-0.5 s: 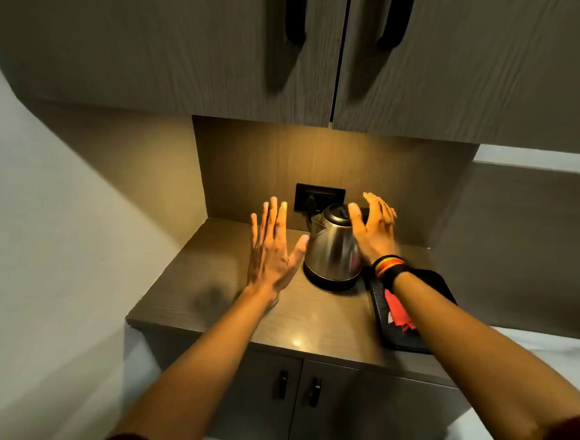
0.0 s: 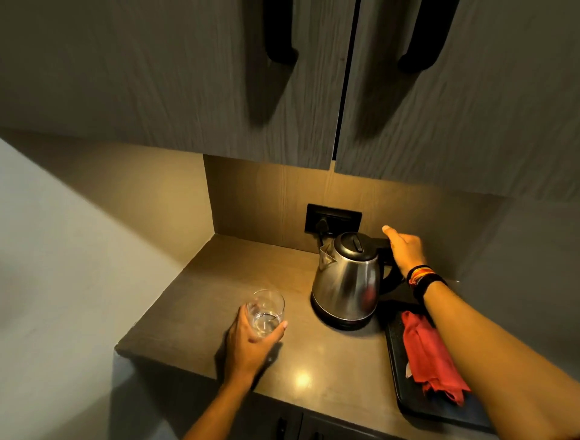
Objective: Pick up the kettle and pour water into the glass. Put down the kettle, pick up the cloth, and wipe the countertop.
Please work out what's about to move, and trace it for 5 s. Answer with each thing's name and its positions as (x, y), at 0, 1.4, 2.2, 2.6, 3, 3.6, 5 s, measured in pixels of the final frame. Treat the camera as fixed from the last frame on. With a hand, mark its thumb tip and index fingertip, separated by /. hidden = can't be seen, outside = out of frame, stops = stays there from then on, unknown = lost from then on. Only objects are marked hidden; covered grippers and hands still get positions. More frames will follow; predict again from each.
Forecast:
stainless steel electric kettle: (348, 279) (330, 281) (327, 269) (325, 264) (323, 274) (348, 277) (347, 278)
clear drinking glass: (266, 313) (267, 309) (266, 309) (266, 308) (266, 308) (267, 308) (261, 300)
red cloth: (431, 358) (431, 358) (431, 358) (431, 358) (431, 358) (431, 358) (430, 332)
left hand: (285, 325)/(256, 304) (287, 317)/(256, 291) (286, 319)/(256, 292) (285, 316)/(256, 292) (286, 316)/(254, 291) (286, 317)/(252, 293) (281, 304)/(249, 284)
right hand: (384, 228)/(389, 249) (298, 209)/(323, 227) (285, 209)/(310, 220) (286, 203)/(313, 216) (306, 204)/(330, 221) (391, 221)/(386, 240) (443, 337)/(445, 329)

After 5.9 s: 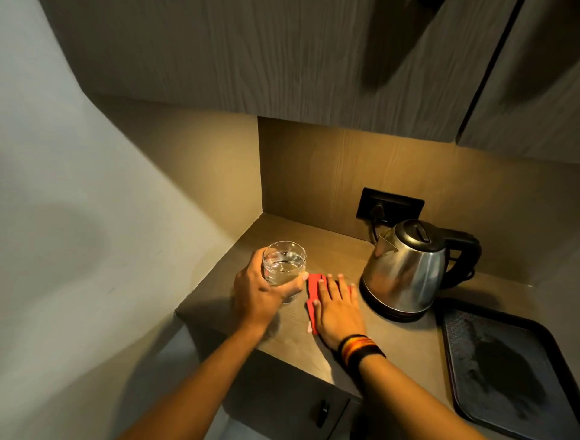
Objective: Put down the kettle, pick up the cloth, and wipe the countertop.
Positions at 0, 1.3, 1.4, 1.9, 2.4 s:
clear drinking glass: (285, 268) (284, 264) (291, 268) (307, 286) (307, 287)
red cloth: (324, 299) (340, 316) (342, 310) (427, 358) (511, 363)
left hand: (304, 273)/(271, 249) (305, 268)/(275, 249) (312, 272)/(282, 253) (330, 292)/(298, 267) (329, 303)/(298, 272)
right hand: (316, 297)/(323, 277) (336, 319)/(333, 299) (326, 305)/(326, 286) (431, 338)/(419, 326) (489, 344)/(486, 326)

